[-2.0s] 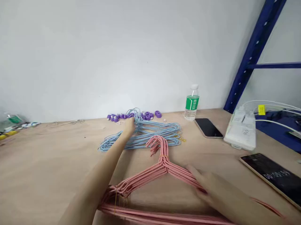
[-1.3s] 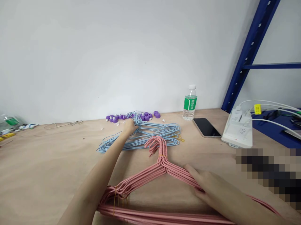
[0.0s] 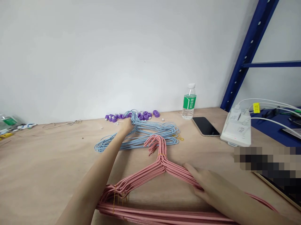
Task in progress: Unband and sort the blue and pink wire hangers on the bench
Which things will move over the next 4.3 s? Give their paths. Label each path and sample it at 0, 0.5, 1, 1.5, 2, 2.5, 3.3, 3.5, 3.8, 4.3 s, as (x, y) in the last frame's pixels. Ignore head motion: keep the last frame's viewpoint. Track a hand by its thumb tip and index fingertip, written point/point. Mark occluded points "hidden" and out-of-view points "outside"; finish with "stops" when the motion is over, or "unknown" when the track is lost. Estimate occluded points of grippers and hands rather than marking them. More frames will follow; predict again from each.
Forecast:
bunch of blue wire hangers: (137, 134) (135, 131) (136, 133) (135, 135) (125, 124) (123, 138) (148, 175) (146, 184) (141, 157) (114, 129)
left hand: (135, 125)/(133, 122) (133, 124)/(131, 122) (135, 126)/(132, 124) (134, 128)/(132, 126) (127, 119)/(124, 119) (115, 134)/(101, 128) (150, 166)/(145, 169) (151, 185)/(144, 182) (165, 180)/(162, 146) (128, 124)/(126, 112)
right hand: (196, 184)/(181, 168) (195, 184)/(180, 169) (196, 185)/(181, 169) (196, 184)/(181, 170) (198, 186)/(182, 170) (192, 179)/(177, 159) (193, 183)/(188, 172) (208, 179)/(194, 181) (190, 147)/(181, 144) (184, 137)/(183, 140)

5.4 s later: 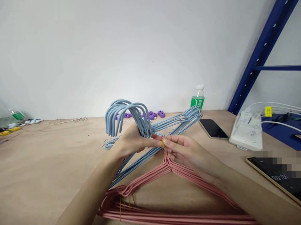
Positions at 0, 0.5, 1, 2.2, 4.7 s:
bunch of blue wire hangers: (150, 137) (152, 139) (151, 138) (152, 138) (147, 151)
yellow rubber band: (163, 144) (164, 142) (161, 144) (162, 142) (224, 167)
left hand: (163, 145)/(157, 141) (161, 145)/(157, 143) (162, 147)/(159, 139) (160, 141)/(155, 142) (141, 163)/(146, 161)
right hand: (161, 140)/(157, 146) (161, 140)/(158, 145) (162, 142)/(161, 147) (166, 143)/(164, 146) (214, 182)/(198, 159)

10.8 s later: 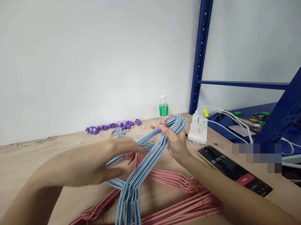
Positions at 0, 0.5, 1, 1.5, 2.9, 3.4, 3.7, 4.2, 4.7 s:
bunch of blue wire hangers: (139, 169) (136, 167) (133, 166) (133, 166) (134, 164) (141, 156) (145, 160) (139, 154) (140, 158)
yellow rubber band: hidden hidden hidden hidden hidden hidden hidden (169, 123) (156, 117)
left hand: (130, 168)/(150, 159) (171, 133)/(171, 141) (166, 125)/(167, 127) (151, 116)/(153, 118) (132, 179)/(138, 166) (138, 169)/(143, 170) (139, 173)/(141, 182) (135, 169)/(137, 175) (138, 169)/(144, 165)

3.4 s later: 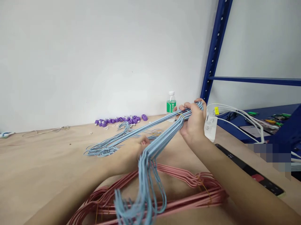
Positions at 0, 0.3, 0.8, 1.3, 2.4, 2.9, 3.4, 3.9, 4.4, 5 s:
bunch of blue wire hangers: (148, 147) (152, 151) (146, 145) (146, 150) (144, 148) (132, 135) (62, 124) (96, 131) (103, 124) (121, 137)
bundle of pink wire hangers: (153, 187) (153, 187) (153, 187) (151, 187) (147, 186) (143, 186) stops
yellow rubber band: hidden hidden (178, 118) (164, 112) hidden hidden (85, 73) (91, 96) hidden hidden
yellow rubber band: hidden hidden hidden hidden hidden hidden (161, 134) (167, 128) (158, 141) (143, 149)
left hand: (144, 159)/(150, 160) (145, 164)/(147, 171) (142, 160)/(144, 165) (144, 160)/(150, 157) (149, 162)/(154, 162) (137, 138)/(132, 143) (25, 101)/(30, 118) (75, 106)/(76, 123) (84, 108)/(86, 122) (108, 112)/(108, 129)
right hand: (185, 106)/(195, 105) (180, 110)/(188, 107) (182, 103)/(191, 103) (169, 183)/(167, 172) (166, 189)/(168, 203) (171, 154)/(170, 160) (161, 133)/(161, 134) (161, 127)/(165, 126) (150, 137)/(150, 123) (135, 133)/(139, 126)

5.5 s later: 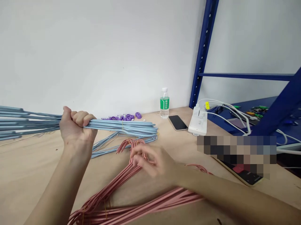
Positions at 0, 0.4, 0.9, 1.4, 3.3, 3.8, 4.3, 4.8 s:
bunch of blue wire hangers: (96, 124) (100, 134) (92, 146) (89, 142) (106, 144) (122, 145) (140, 145) (133, 155)
yellow rubber band: hidden hidden (77, 110) hidden hidden hidden hidden (187, 169)
yellow rubber band: (123, 127) (127, 143) (143, 150) (138, 148) hidden hidden hidden (79, 181)
yellow rubber band: hidden hidden hidden hidden (161, 128) (153, 130) (141, 124) hidden
left hand: (61, 108)/(68, 124) (63, 116)/(73, 132) (47, 125)/(58, 143) (50, 125)/(59, 144) (123, 136)/(111, 145) unknown
right hand: (135, 160)/(132, 166) (140, 146)/(153, 152) (135, 151)/(134, 138) (123, 167)/(127, 143) (158, 127)/(161, 127) (147, 125)/(143, 110) (112, 130)/(106, 101) (112, 126)/(111, 100)

